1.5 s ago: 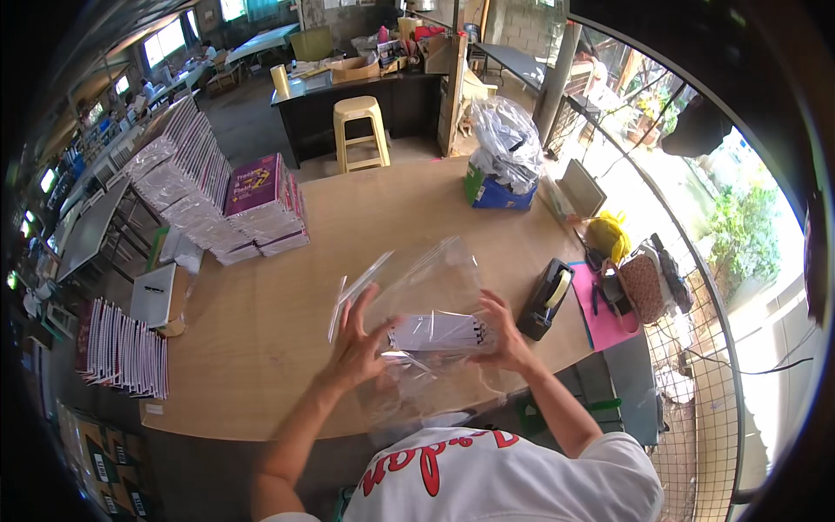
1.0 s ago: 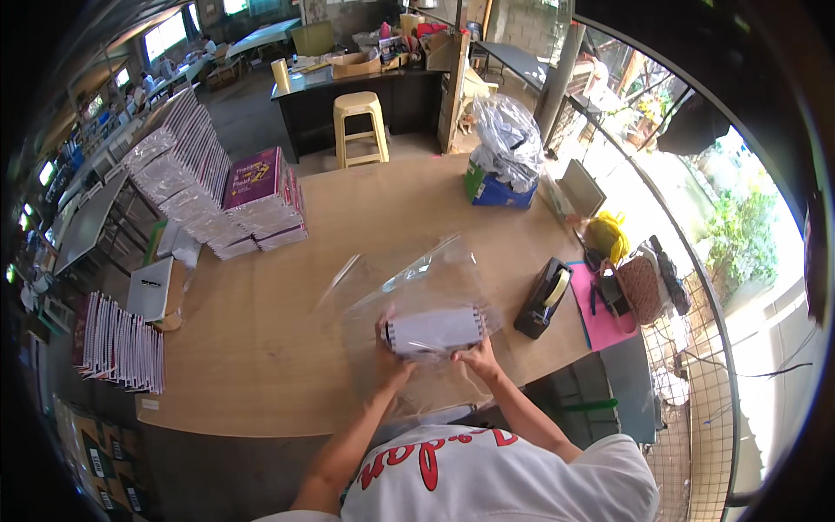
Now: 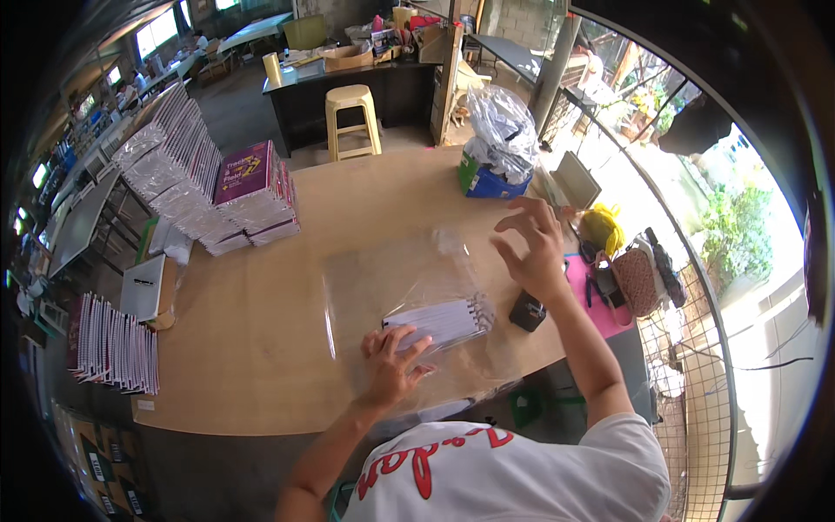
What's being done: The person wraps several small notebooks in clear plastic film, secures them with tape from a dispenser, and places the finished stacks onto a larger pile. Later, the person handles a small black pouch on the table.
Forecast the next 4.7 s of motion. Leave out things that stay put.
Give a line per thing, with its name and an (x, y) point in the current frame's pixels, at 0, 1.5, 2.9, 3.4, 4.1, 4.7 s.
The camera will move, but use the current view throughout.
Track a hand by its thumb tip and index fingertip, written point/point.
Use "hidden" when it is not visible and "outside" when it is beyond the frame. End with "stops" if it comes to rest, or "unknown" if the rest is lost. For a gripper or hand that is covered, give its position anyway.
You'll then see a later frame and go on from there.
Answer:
clear plastic film sheet: (450, 342) (435, 350) (428, 354) (425, 357) (439, 338) (436, 339)
left hand: (430, 367)/(427, 343) (414, 386)/(429, 340) (406, 387)/(433, 339) (407, 294)/(395, 272) (433, 369)/(437, 363) (426, 359)/(419, 334)
right hand: (490, 253)/(497, 216) (447, 279)/(471, 243) (427, 315)/(434, 247) (447, 344)/(449, 303) (459, 339)/(453, 317) (470, 350)/(480, 316)

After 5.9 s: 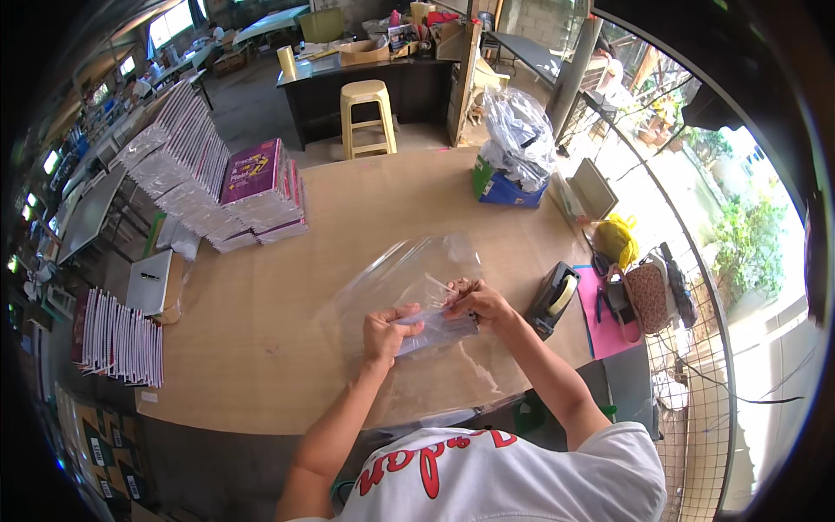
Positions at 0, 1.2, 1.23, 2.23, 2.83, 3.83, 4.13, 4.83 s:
stack of spiral notebooks: (434, 329) (442, 318) (441, 318) (441, 322) (270, 139) (239, 170) stops
clear plastic film sheet: (437, 331) (441, 323) (441, 323) (444, 325) (275, 156) (242, 187) stops
stack of spiral notebooks with dark blue back: (94, 331) (94, 331) (94, 331) (94, 331) (94, 331) (91, 323) (85, 332) (261, 365)
left hand: (419, 327)/(415, 310) (423, 341)/(428, 301) (424, 340)/(429, 301) (436, 346)/(434, 311) (212, 385)/(175, 364) (86, 318)/(96, 323) (78, 329)/(86, 335) (245, 385)/(218, 346)
right hand: (448, 318)/(435, 294) (548, 317)/(551, 318) (551, 317)/(550, 320) (444, 350)/(450, 360) (284, 139)/(283, 129) (93, 312)/(102, 313) (91, 318)/(96, 315) (321, 365)/(315, 345)

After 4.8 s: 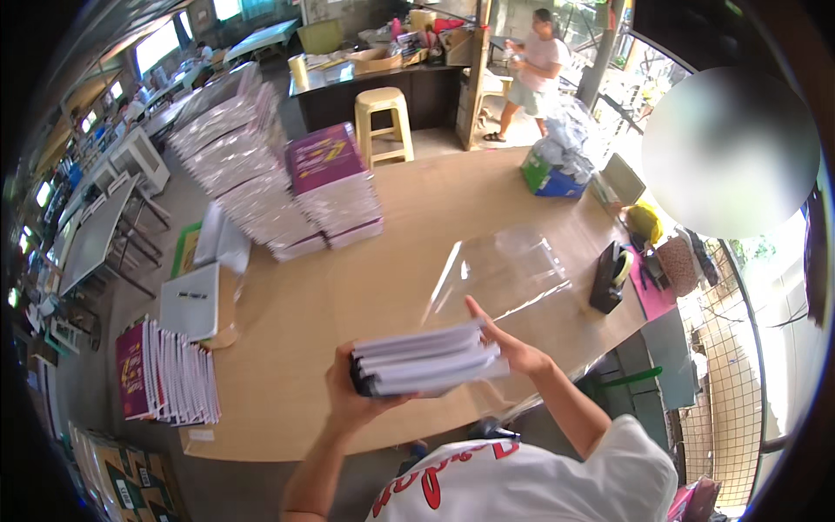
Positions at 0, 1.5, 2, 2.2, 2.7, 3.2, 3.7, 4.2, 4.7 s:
stack of spiral notebooks with dark blue back: (423, 360) (541, 317) (518, 310) stops
clear plastic film sheet: (502, 284) (502, 284) (502, 284) (502, 284) (545, 341) (545, 352) (561, 338) (562, 335) (546, 334)
left hand: (412, 386)/(373, 349) (522, 341)/(505, 338) (511, 340)/(515, 343) (511, 342)/(515, 345) (527, 381)/(524, 381) (528, 366)/(518, 370) (533, 375)/(524, 375) (540, 338)/(524, 345) (510, 332)/(503, 327)
right hand: (475, 349)/(450, 335) (534, 285)/(538, 280) (495, 296)/(500, 285) (496, 301)/(500, 288) (557, 385)/(550, 356) (568, 394)/(564, 377) (582, 345)/(583, 340) (574, 384)/(565, 376) (586, 297)/(582, 296)

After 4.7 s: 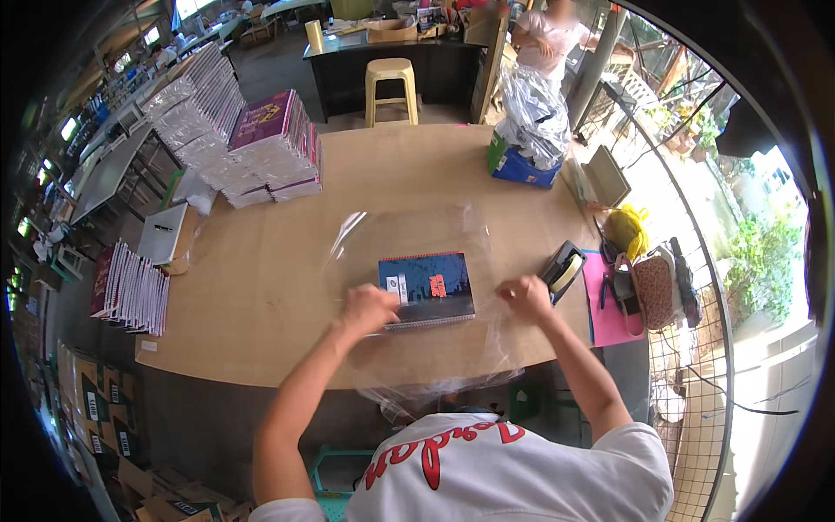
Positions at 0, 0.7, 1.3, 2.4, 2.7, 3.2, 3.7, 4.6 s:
clear plastic film sheet: (423, 320) (422, 244) (406, 247) (421, 270) (419, 268) (411, 277) (422, 280) (427, 279)
left hand: (395, 308)/(388, 302) (456, 337)/(456, 303) (453, 342)/(451, 309) (408, 280)/(420, 286) (408, 283)/(418, 289) (439, 332)/(427, 304) (440, 322)/(420, 295) (410, 322)/(414, 305)
right hand: (503, 295)/(500, 293) (424, 240)/(434, 246) (423, 229)/(424, 227) (492, 264)/(489, 258) (430, 282)/(421, 271) (434, 285)/(419, 277) (429, 305)/(426, 303) (433, 327)/(427, 299)

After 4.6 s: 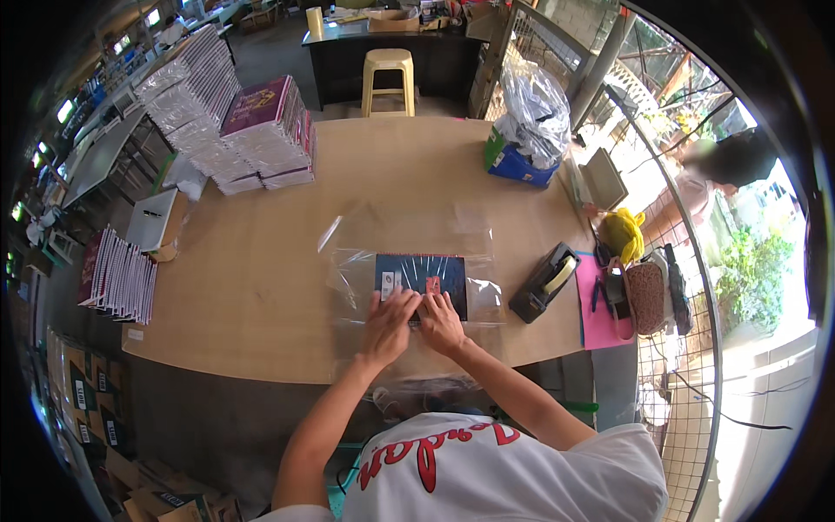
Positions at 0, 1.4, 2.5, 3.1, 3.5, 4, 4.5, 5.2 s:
stack of spiral notebooks with dark blue back: (420, 287) (421, 289) (438, 280) (433, 290) (436, 287) (443, 290) (430, 288) (438, 286)
clear plastic film sheet: (417, 274) (416, 273) (441, 308) (435, 317) (441, 314) (456, 317) (448, 315) (441, 311)
left hand: (399, 318)/(404, 300) (421, 336)/(426, 306) (444, 325)/(394, 295) (430, 327)/(406, 295) (423, 311)/(401, 298) (423, 347)/(434, 297) (404, 355)/(444, 307) (410, 346)/(429, 301)
right hand: (422, 323)/(417, 294) (425, 297)/(453, 259) (452, 302)/(468, 249) (450, 319)/(469, 273) (460, 299)/(468, 274) (507, 283)/(487, 271) (436, 288)/(438, 280) (450, 252)/(469, 216)

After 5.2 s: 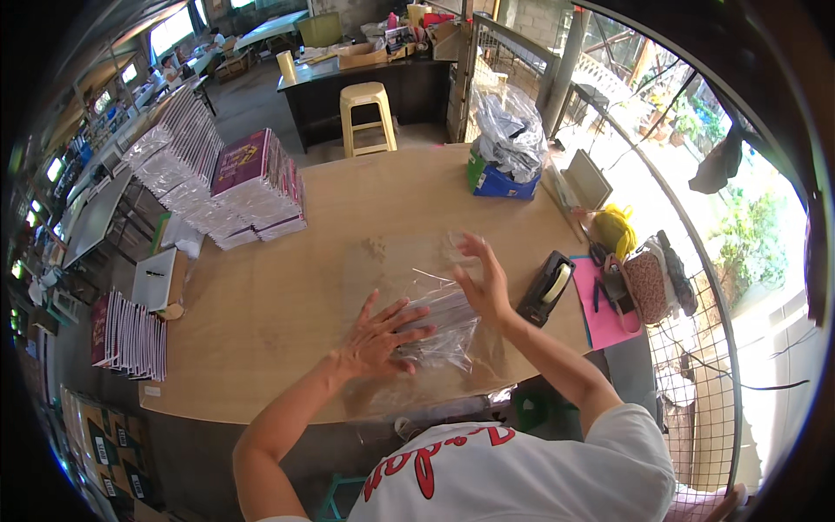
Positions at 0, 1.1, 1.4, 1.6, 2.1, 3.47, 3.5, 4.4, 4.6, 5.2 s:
left hand: (418, 376)/(431, 331) (415, 378)/(434, 327) (432, 349)/(438, 320) (427, 306)/(422, 272) (450, 359)/(417, 316) (423, 318)/(419, 301) (424, 318)/(422, 303) (437, 332)/(446, 291) stops
right hand: (445, 281)/(457, 245) (447, 307)/(468, 234) (434, 306)/(428, 234) (478, 332)/(466, 283) (463, 342)/(459, 305) (457, 300)/(445, 278) (459, 300)/(445, 276) (555, 309)/(564, 307) (543, 302)/(540, 306) (446, 329)/(444, 345)

